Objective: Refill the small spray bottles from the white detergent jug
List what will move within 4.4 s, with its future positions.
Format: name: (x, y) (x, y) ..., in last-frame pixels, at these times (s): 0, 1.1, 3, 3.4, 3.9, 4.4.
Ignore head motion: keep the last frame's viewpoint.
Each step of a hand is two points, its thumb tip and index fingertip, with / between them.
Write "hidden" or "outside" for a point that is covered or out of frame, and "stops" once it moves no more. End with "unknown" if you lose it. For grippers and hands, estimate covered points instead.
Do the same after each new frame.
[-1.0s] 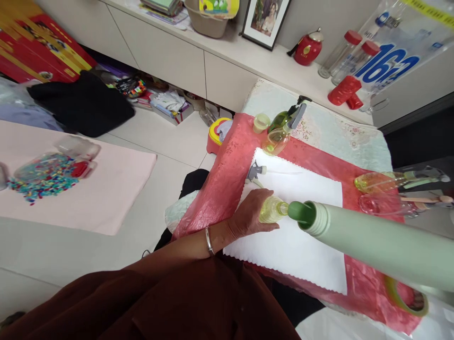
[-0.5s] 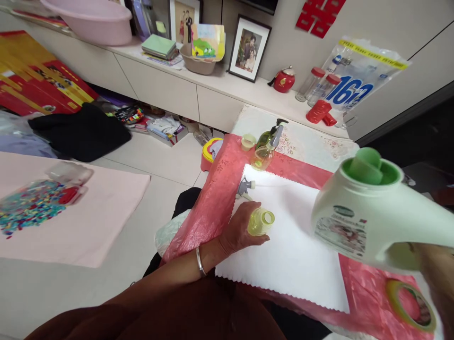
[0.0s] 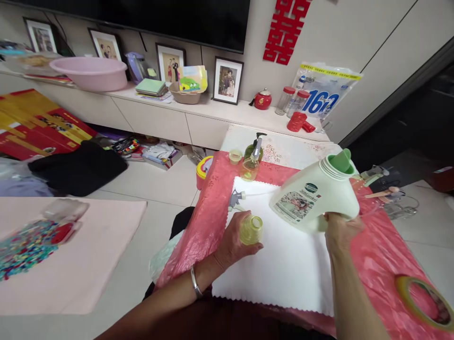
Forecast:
clear yellow spray bottle: (250, 230) (250, 233) (245, 208) (247, 209) (257, 229) (257, 230)
grey trigger spray head: (236, 199) (236, 199) (393, 292) (394, 293) (425, 312) (366, 251)
left hand: (263, 249)/(249, 214) (262, 255)/(247, 213) (243, 211)/(243, 201) (246, 216)/(244, 199) (266, 251)/(256, 212) (266, 254)/(256, 212)
right hand: (331, 210)/(332, 213) (247, 201)/(242, 194) (371, 287)/(359, 253) (362, 285)/(348, 252) (391, 294)/(380, 262) (324, 228)/(327, 216)

